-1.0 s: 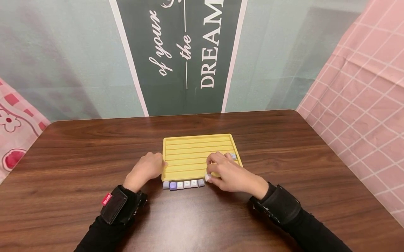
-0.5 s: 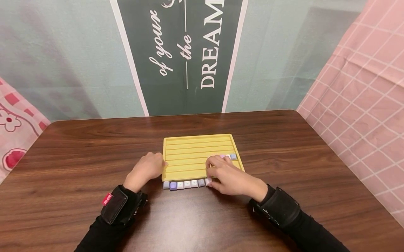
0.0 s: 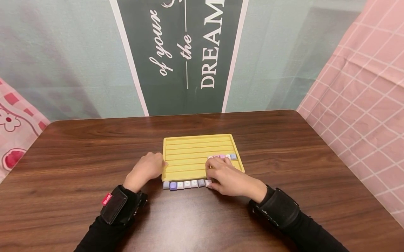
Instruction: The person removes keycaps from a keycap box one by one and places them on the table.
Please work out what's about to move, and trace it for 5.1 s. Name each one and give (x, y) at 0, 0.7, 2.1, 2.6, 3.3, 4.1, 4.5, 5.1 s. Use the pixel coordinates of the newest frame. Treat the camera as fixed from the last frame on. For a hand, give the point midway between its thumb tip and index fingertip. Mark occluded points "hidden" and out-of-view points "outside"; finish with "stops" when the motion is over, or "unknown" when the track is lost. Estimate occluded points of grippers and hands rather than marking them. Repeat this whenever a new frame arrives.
right hand: (214, 187) (213, 185) (213, 185) (212, 182) (213, 170) (215, 161) stops

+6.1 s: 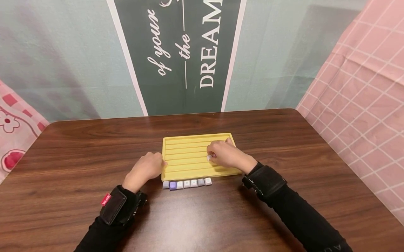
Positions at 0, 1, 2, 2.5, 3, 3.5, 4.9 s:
white keycap: (210, 157) (209, 158) (210, 157) (211, 160) (213, 167) (215, 175) (215, 181)
right hand: (214, 160) (213, 161) (214, 161) (216, 164) (218, 171) (220, 178) (222, 185)

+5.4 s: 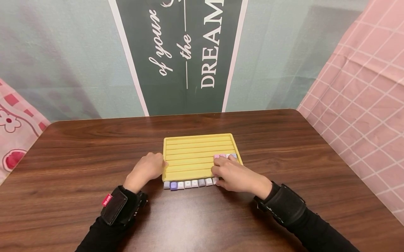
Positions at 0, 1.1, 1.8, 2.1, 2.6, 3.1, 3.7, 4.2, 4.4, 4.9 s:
right hand: (222, 184) (222, 184) (224, 181) (223, 176) (222, 164) stops

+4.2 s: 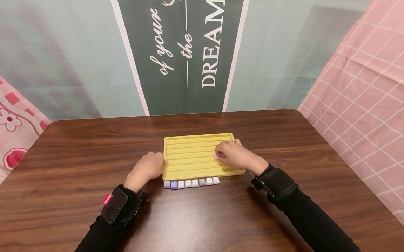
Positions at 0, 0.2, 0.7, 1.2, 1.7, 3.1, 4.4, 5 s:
pink keycap: (217, 157) (216, 157) (217, 157) (216, 157) (218, 158) (223, 173) (223, 180) (223, 180)
right hand: (222, 161) (221, 161) (221, 161) (221, 160) (222, 161) (228, 178) (230, 183) (229, 183)

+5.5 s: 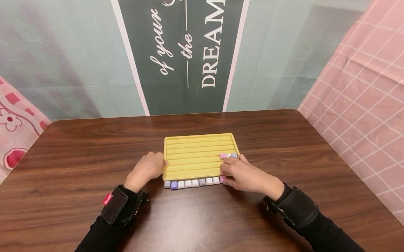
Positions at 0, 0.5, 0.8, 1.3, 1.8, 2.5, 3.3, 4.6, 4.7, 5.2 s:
pink keycap: (223, 156) (223, 156) (223, 156) (223, 156) (223, 156) (222, 156) (223, 157) (227, 165) (228, 167) (230, 172)
right hand: (228, 182) (229, 174) (230, 166) (230, 159) (228, 158) (227, 158) (228, 159) (232, 169) (233, 170) (236, 177)

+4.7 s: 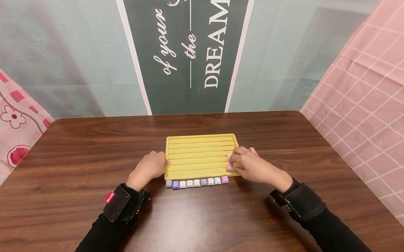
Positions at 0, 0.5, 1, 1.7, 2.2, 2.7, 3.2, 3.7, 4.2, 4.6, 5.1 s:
pink keycap: (230, 167) (232, 173) (231, 179) stops
right hand: (235, 171) (238, 177) (237, 183) (237, 183) (237, 182) (236, 182) (237, 178) (238, 164) (236, 160) stops

